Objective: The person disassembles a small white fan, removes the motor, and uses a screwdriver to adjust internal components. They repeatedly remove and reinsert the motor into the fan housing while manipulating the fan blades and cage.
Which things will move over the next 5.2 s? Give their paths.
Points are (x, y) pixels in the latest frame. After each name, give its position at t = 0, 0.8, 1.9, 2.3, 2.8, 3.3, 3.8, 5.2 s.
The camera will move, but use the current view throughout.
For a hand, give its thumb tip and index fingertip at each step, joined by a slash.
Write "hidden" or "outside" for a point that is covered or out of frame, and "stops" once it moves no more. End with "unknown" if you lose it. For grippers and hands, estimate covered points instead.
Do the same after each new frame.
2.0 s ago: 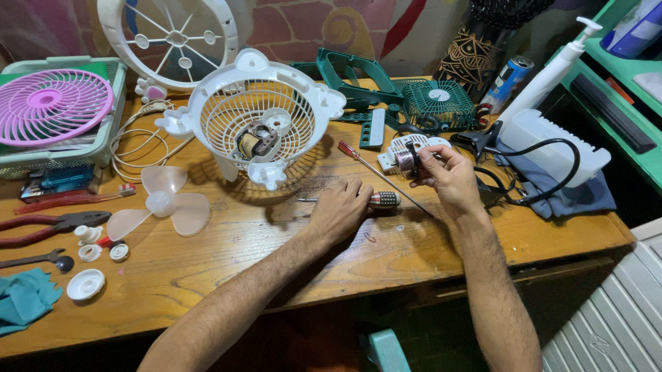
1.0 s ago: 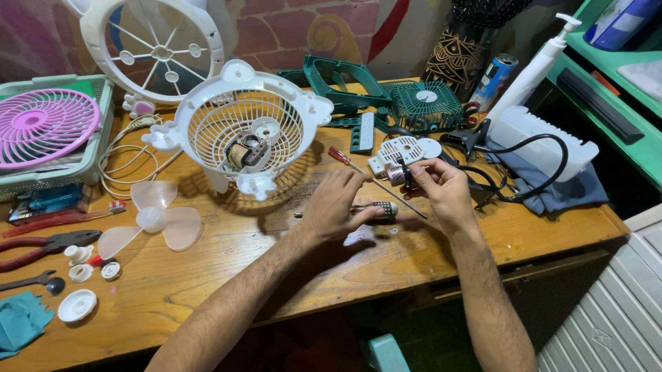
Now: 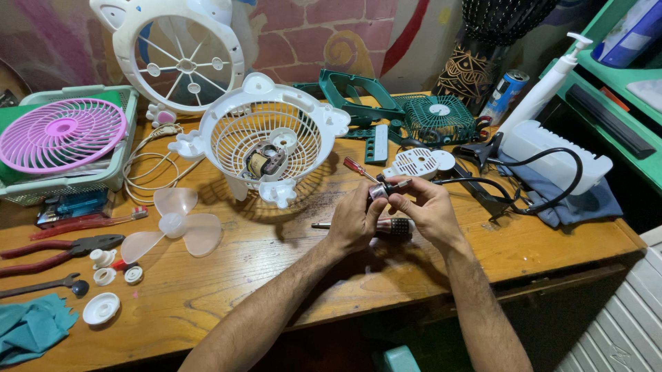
small metal motor rotor with black bracket: (380, 193) (268, 182) (153, 177) (145, 160) (138, 165) (136, 166) (141, 172) (127, 194)
left hand: (383, 200)/(377, 196) (248, 201)/(243, 181) (87, 184)/(73, 177) (96, 197)/(103, 192) (110, 205)/(113, 205) (128, 211)/(139, 193) (110, 200)/(120, 190) (65, 191)/(69, 185)
right hand: (392, 199)/(387, 182) (274, 181)/(266, 171) (134, 162)/(134, 164) (118, 147)/(122, 147) (114, 151)/(112, 150) (113, 151)/(117, 151) (121, 161)/(122, 161) (125, 180)/(131, 179)

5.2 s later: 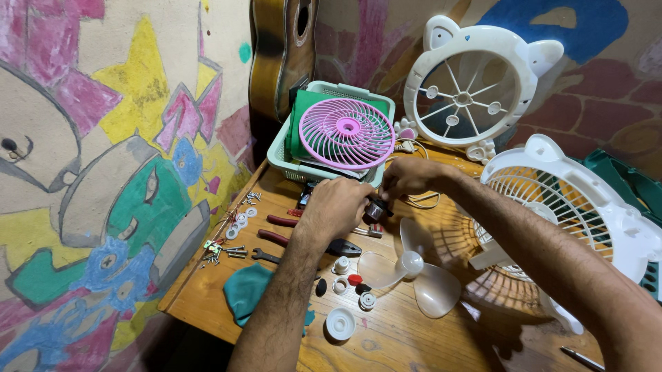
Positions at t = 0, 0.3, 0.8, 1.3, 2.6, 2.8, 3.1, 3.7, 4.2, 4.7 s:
screwdriver with thick red, black and white handle: (583, 360) (583, 360) (583, 360) (583, 360) (583, 360) outside outside outside outside outside
white fan cage housing with motor: (559, 222) (559, 222) (559, 222) (559, 222) (559, 222) (559, 222) (547, 231) (548, 238) (636, 318) (645, 348)
left hand: (364, 202)/(366, 196) (368, 205)/(371, 195) (371, 208)/(372, 197) (378, 208)/(380, 201) (594, 291)/(593, 281) (646, 326)/(619, 279) (622, 318)/(605, 292) (608, 307)/(608, 296) outside outside
right hand: (386, 200)/(387, 198) (388, 199)/(387, 198) (392, 198)/(389, 194) (406, 172)/(405, 168) outside outside outside outside outside outside

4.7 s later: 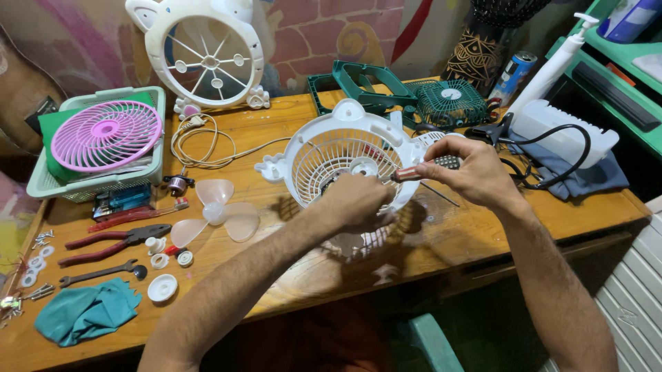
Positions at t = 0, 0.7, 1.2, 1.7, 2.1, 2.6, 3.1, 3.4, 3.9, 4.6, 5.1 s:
screwdriver with thick red, black and white handle: (416, 172) (382, 152) (376, 156) (375, 156) (375, 156) (372, 163) (367, 163) (365, 156) (366, 155) (368, 156) (354, 156)
left hand: (387, 218)/(375, 203) (342, 190)/(352, 182) (347, 195)/(352, 190) (348, 192)/(354, 189) (348, 192)/(354, 189) (346, 194)/(352, 191) (348, 196)/(351, 192) (351, 194)/(358, 186) (351, 196)/(348, 193) (361, 175)/(360, 169) (359, 174)/(365, 157)
right hand: (417, 170)/(427, 161) (365, 134)/(380, 121) (356, 140)/(371, 126) (356, 139)/(370, 125) (355, 138)/(368, 124) (352, 154)/(378, 137) (351, 157)/(350, 142) (355, 150)/(351, 140) (356, 150)/(357, 120) (363, 154)/(354, 127) (356, 137)/(341, 123)

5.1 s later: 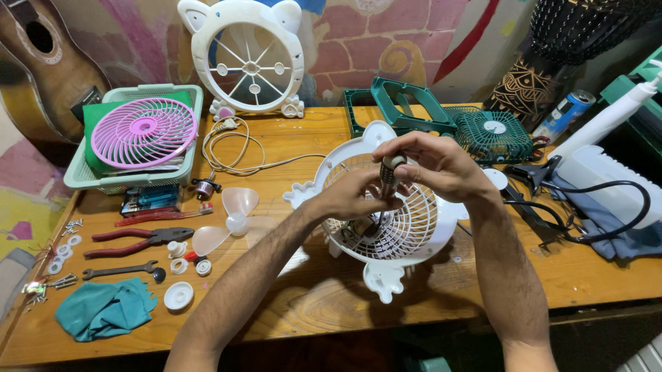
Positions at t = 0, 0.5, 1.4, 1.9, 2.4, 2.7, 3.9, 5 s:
screwdriver with thick red, black and white handle: (388, 181) (385, 178) (400, 181) (401, 179) (393, 182) (402, 183) (390, 186) (408, 177)
left hand: (396, 208)/(404, 189) (399, 209)/(386, 194) (394, 197)/(404, 185) (398, 202)/(404, 173) (398, 212)/(396, 181) (392, 202)/(400, 187) (399, 223)/(387, 203) (398, 217)/(397, 188)
right hand: (400, 172)/(386, 155) (387, 190)/(382, 162) (413, 183)/(410, 153) (412, 169)/(399, 151) (404, 181)/(394, 153) (419, 173)/(406, 158) (406, 182)/(395, 163) (401, 191)/(401, 167)

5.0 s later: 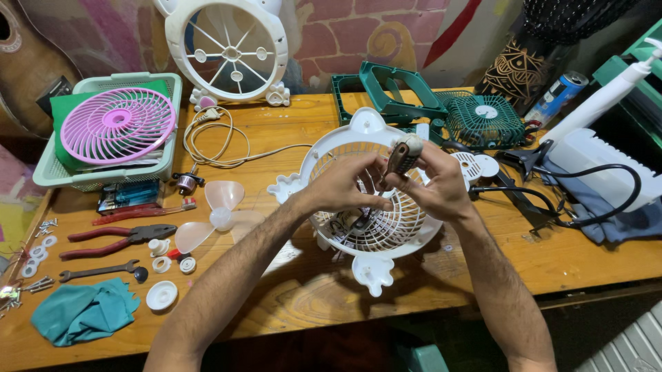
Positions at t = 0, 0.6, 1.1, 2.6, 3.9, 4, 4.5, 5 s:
screwdriver with thick red, black and white handle: (395, 168) (502, 182) (492, 216) (474, 227) stops
white fan cage housing with motor: (370, 199) (370, 199) (370, 199) (370, 199) (306, 99) (301, 94) (292, 95) (301, 100)
left hand: (387, 209)/(385, 179) (405, 215)/(402, 195) (412, 224)/(409, 206) (333, 196)/(311, 159) (249, 145)/(217, 127) (245, 138)/(211, 121) (239, 137)/(208, 123) (248, 144)/(219, 127)
right hand: (389, 183)/(389, 158) (483, 188)/(493, 169) (480, 221)/(489, 209) (473, 194)/(488, 172) (375, 163)/(386, 149) (350, 167)/(356, 155) (309, 172)/(309, 167) (305, 170)/(305, 164)

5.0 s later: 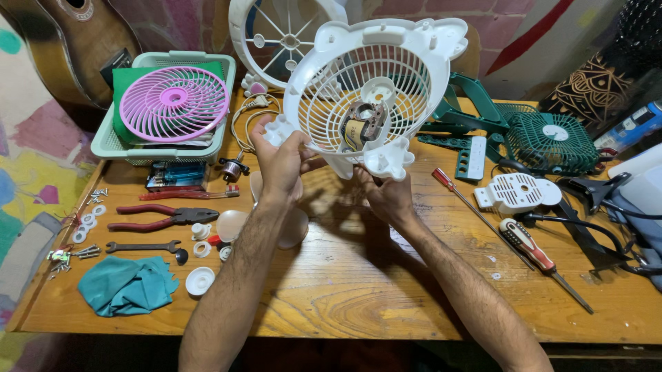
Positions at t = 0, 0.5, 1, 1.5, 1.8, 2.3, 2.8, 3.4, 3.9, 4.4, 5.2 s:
white fan cage housing with motor: (364, 97) (362, 109) (355, 103) (354, 111) (349, 116) (351, 121) (359, 121) stops
left hand: (306, 138)/(276, 116) (308, 145)/(277, 127) (306, 149)/(273, 133) (309, 147)/(274, 136) (309, 148)/(275, 138) (314, 144)/(278, 135) (327, 157)/(285, 129) (356, 188)/(355, 188) (363, 181)/(359, 176) (361, 182)/(359, 177) (355, 177)/(354, 175)
right hand: (359, 170)/(358, 164) (358, 175)/(353, 180) (358, 173)/(357, 169) (359, 175)/(358, 174) (359, 178)/(355, 179) (359, 180)/(356, 179) (359, 179)/(360, 181) (366, 179)/(363, 177) (371, 181)/(373, 178) (371, 178)/(369, 179) (366, 186)/(367, 183)

